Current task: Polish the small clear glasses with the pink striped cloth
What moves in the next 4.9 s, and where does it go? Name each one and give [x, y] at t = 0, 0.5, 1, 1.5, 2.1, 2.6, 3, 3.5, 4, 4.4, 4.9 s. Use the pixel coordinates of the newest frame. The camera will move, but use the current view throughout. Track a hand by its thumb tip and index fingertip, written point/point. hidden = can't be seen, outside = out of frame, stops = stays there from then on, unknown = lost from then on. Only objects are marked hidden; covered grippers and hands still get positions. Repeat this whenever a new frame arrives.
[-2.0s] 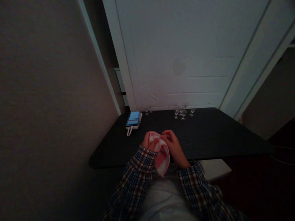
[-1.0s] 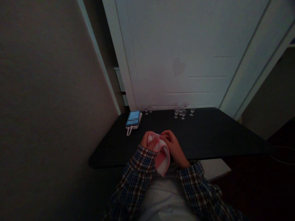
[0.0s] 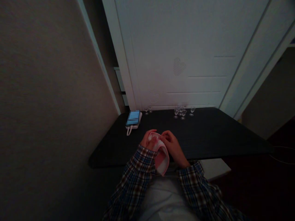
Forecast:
right hand: [161, 137]/[161, 137] [162, 137]/[161, 139] [161, 136]/[160, 137] [161, 137]/[161, 136] [160, 137]/[161, 133] [164, 134]/[161, 133] [164, 135]/[162, 133] [165, 135]/[162, 134] [164, 135]/[162, 133] [165, 134]/[163, 134] [166, 134]/[165, 132]

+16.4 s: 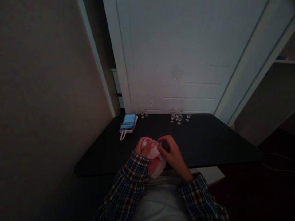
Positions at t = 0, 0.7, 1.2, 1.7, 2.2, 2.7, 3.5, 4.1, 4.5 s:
right hand: [161, 147]/[159, 141] [169, 142]/[166, 139] unknown

